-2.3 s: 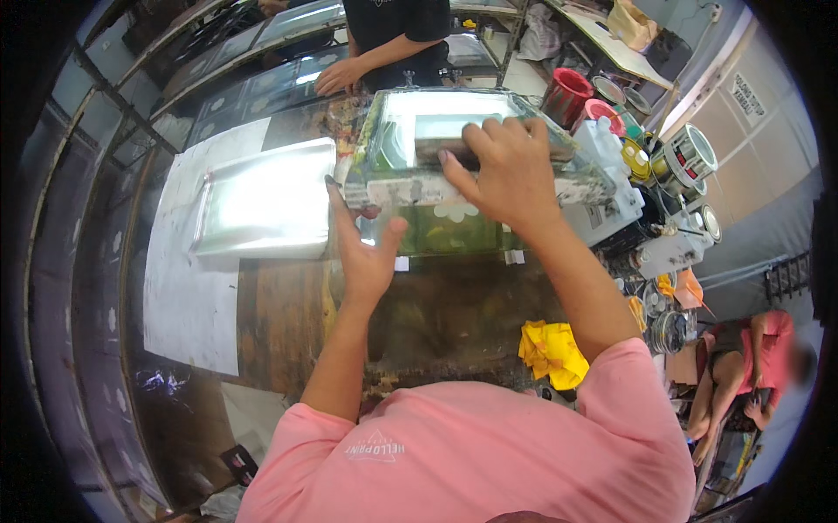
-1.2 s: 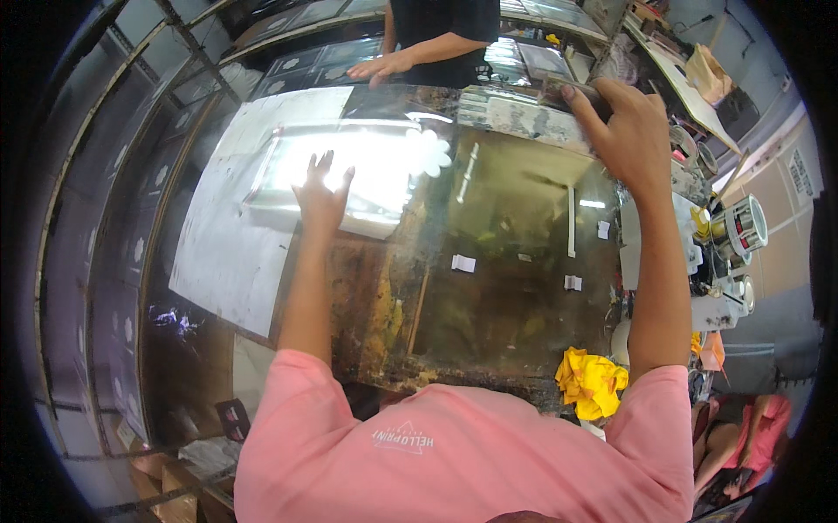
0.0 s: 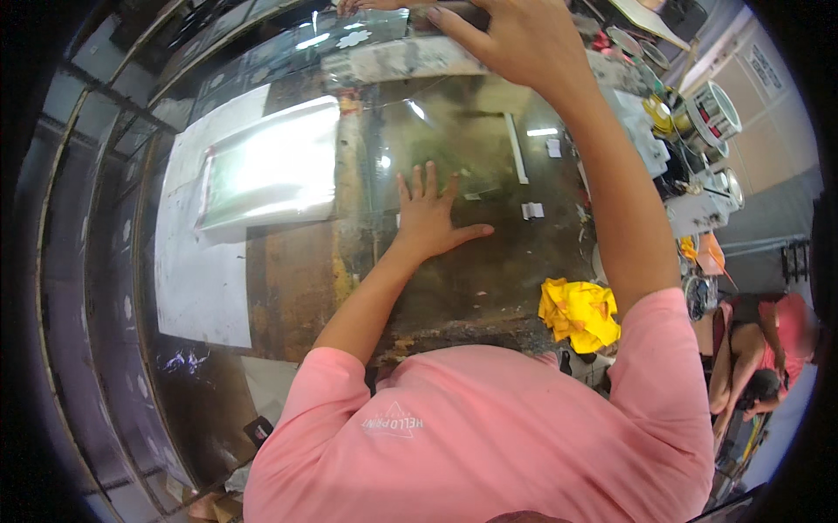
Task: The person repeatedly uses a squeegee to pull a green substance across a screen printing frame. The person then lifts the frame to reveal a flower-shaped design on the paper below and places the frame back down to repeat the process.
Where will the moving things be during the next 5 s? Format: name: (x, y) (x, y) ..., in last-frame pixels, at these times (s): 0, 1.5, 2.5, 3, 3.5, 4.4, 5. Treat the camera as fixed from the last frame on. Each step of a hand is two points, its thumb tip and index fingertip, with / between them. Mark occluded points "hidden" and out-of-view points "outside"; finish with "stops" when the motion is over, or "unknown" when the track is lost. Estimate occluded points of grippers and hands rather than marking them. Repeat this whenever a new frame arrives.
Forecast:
screen printing frame: (478, 52) (472, 115) (467, 133) (469, 131) (488, 89) (482, 35) (450, 25)
wooden squeegee: (452, 18) (470, 145) (441, 69) (467, 189) (454, 69) outside outside
clear plastic sheet: (452, 154) hidden hidden hidden (466, 157) (462, 150) (330, 137)
left hand: (487, 228)/(454, 172) (431, 197)/(384, 161) (437, 243)/(382, 193) (434, 237)/(380, 192) (428, 158)/(338, 119) (445, 213)/(395, 182) (285, 172)/(266, 154)
right hand: (440, 21)/(485, 22) (460, 154)/(470, 120) (440, 76)/(449, 66) (465, 202)/(481, 185) (451, 67)/(479, 57) outside/(477, 3) outside

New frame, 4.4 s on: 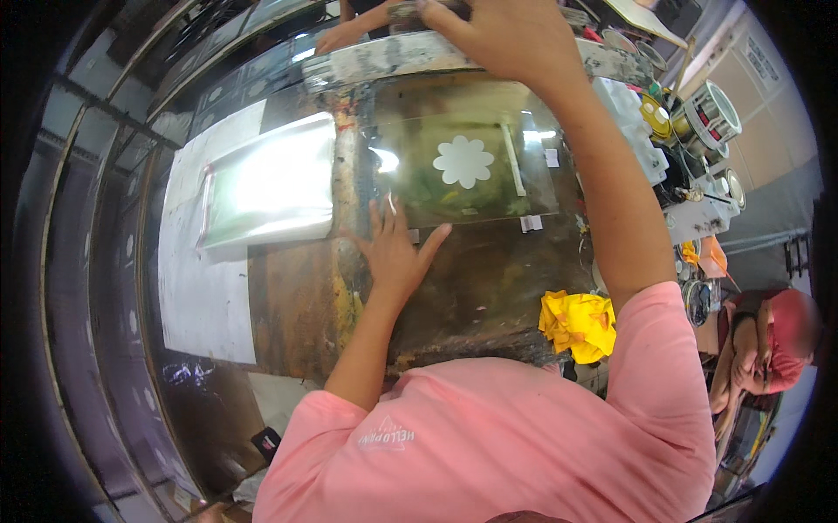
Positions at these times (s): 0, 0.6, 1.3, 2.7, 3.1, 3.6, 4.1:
screen printing frame: (471, 50) (438, 41) (437, 45) (450, 58) (457, 48) (465, 139) (461, 127)
wooden squeegee: (432, 13) (433, 2) (434, 7) hidden hidden (460, 165) (462, 152)
clear plastic sheet: (458, 165) (326, 154) (276, 117) hidden hidden hidden hidden
clear plastic sheet: hidden hidden (262, 189) (456, 173) (455, 169) (452, 186) (448, 212)
left hand: (443, 229)/(393, 198) (283, 190)/(264, 173) (307, 213)/(290, 201) (532, 257)/(511, 192) (527, 245)/(507, 195) (425, 215)/(376, 177) (416, 208)/(347, 172)
right hand: (430, 9)/(466, 16) outside/(479, 9) (434, 4)/(466, 3) outside outside/(464, 2) (455, 174)/(473, 145) (463, 166)/(475, 132)

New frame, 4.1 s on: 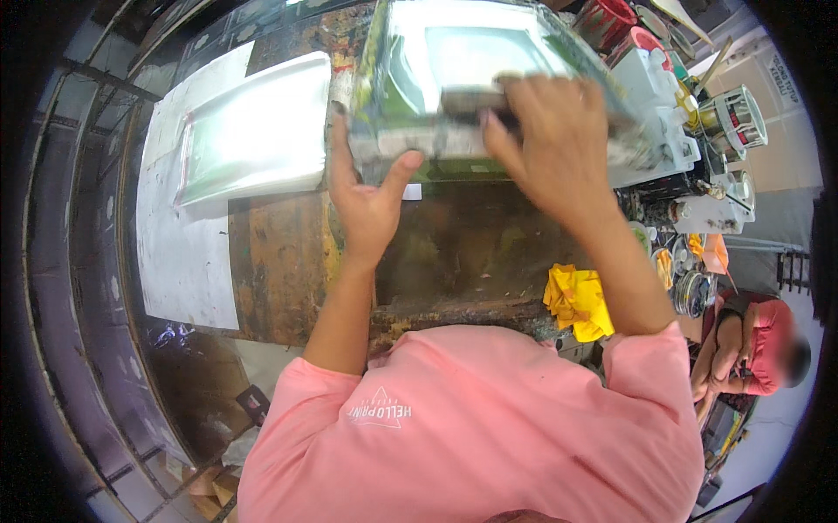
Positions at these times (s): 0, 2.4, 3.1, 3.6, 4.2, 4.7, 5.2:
screen printing frame: (487, 76) (479, 104) (483, 101) (515, 13) outside outside outside
wooden squeegee: (487, 103) (455, 39) (476, 158) outside outside outside outside
clear plastic sheet: (465, 170) hidden hidden (494, 118) (452, 85) (256, 100) (240, 20)
left hand: (425, 162)/(344, 117) (434, 221)/(378, 163) (432, 196)/(375, 150) (436, 182)/(370, 129) (365, 107)/(339, 81) (247, 131)/(215, 125) (294, 159)/(280, 149)
right hand: (487, 120)/(504, 82) (452, 45)/(465, 38) (476, 169)/(493, 146) outside outside outside outside

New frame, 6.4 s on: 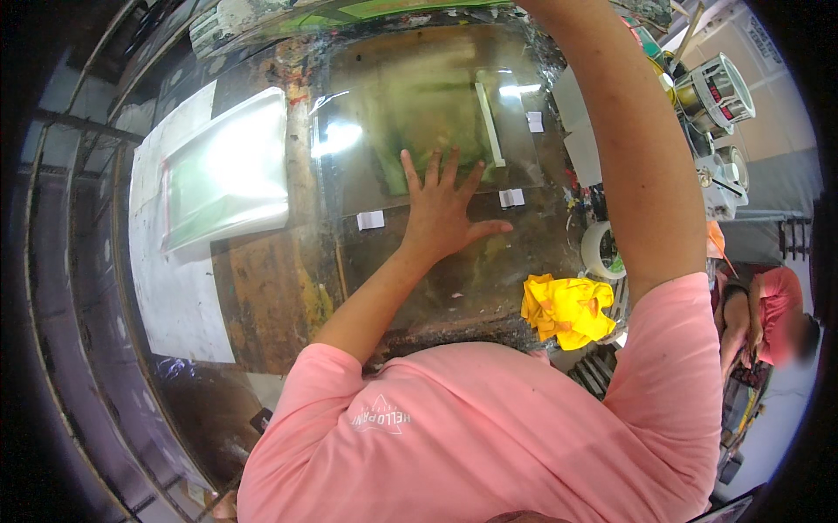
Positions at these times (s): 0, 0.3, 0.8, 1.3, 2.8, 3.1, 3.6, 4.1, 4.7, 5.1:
screen printing frame: (393, 9) (398, 8) (428, 88) (438, 114) (430, 60) outside outside outside (408, 10) (412, 2)
wooden squeegee: hidden hidden (415, 89) (436, 193) (403, 37) outside outside outside outside hidden
clear plastic sheet: (426, 141) (426, 139) (413, 168) (413, 168) (413, 168) (419, 134) (262, 143) (62, 248) stops
clear plastic sheet: hidden hidden hidden hidden hidden hidden hidden hidden (217, 178) (349, 161)
left hand: (506, 229)/(478, 162) (506, 232)/(482, 171) (360, 163)/(310, 125) (404, 241)/(350, 196) (376, 176)/(307, 137) (415, 221)/(352, 182) (254, 168)/(236, 150) (224, 189)/(193, 183) (249, 185)/(244, 176) (430, 194)/(400, 159)
right hand: outside outside (400, 99)/(428, 16) (440, 210)/(442, 185) (394, 42)/(429, 20) outside outside outside outside outside

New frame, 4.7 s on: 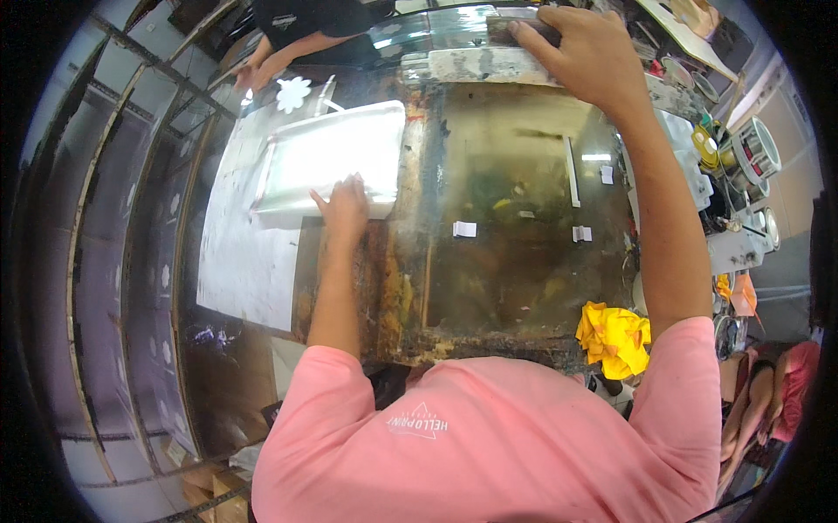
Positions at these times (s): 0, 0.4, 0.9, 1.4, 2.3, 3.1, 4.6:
screen printing frame: (537, 65) (540, 61) (525, 60) (517, 64) (543, 82) (527, 155) (541, 93)
wooden squeegee: (526, 29) hidden hidden hidden hidden (519, 207) (531, 71)
clear plastic sheet: (333, 160) (455, 177) (519, 174) stops
left hand: (357, 177)/(351, 170) (516, 220)/(493, 188) (575, 269)/(566, 201) (578, 272)/(565, 208) (478, 139)/(442, 111) (488, 259)/(444, 209) (481, 180)/(416, 137)
right hand: (524, 28)/(558, 39) (517, 19)/(550, 26) (515, 3)/(550, 20) outside/(548, 10) (518, 53)/(546, 29) (522, 223)/(525, 201) (525, 73)/(557, 75)

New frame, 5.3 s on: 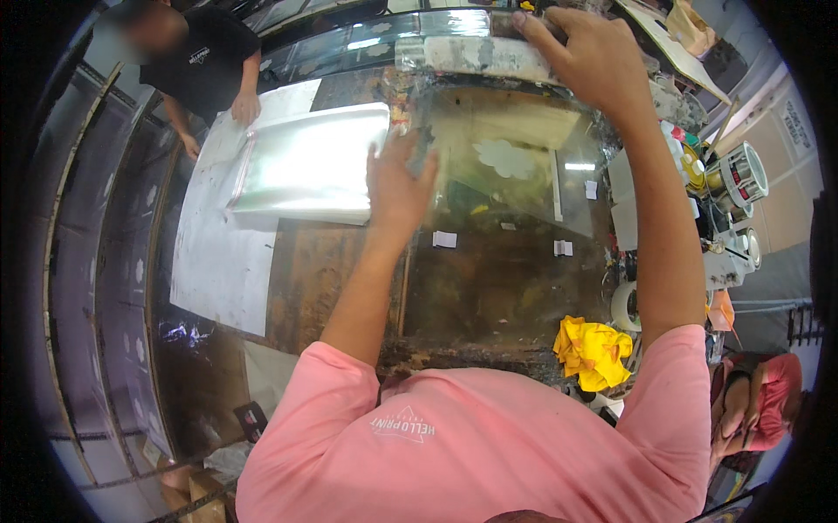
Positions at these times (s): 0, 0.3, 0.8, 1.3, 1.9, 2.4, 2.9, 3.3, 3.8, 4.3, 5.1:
screen printing frame: (524, 58) (528, 70) (523, 67) (533, 88) (538, 84) (530, 72) (525, 79) (517, 81) (527, 138) (515, 166) (513, 162)
wooden squeegee: (526, 25) (528, 35) (530, 32) (527, 55) (525, 48) hidden hidden hidden (522, 134) (503, 236) (505, 140)
clear plastic sheet: (487, 160) (366, 145) (283, 127) (283, 127) (283, 127) hidden hidden hidden hidden hidden hidden
clear plastic sheet: hidden hidden hidden (310, 159) (425, 169) (497, 182) (503, 186) (495, 186) (495, 211) hidden hidden
left hand: (437, 160)/(412, 133) (310, 172)/(292, 153) (343, 201)/(318, 178) (349, 190)/(341, 180) (479, 201)/(464, 186) (557, 273)/(553, 205) (565, 288)/(558, 217) (568, 285)/(561, 217) (462, 179)/(421, 138) (459, 265)/(424, 219) (460, 263)/(418, 209)
right hand: (521, 29)/(555, 40) (520, 38)/(556, 42) (527, 37)/(553, 33) (514, 54)/(556, 64) (512, 44)/(558, 61) (508, 25)/(548, 43) (508, 18)/(554, 38) (509, 24)/(555, 43) (507, 139)/(539, 107) (505, 254)/(510, 233) (503, 151)/(512, 142)

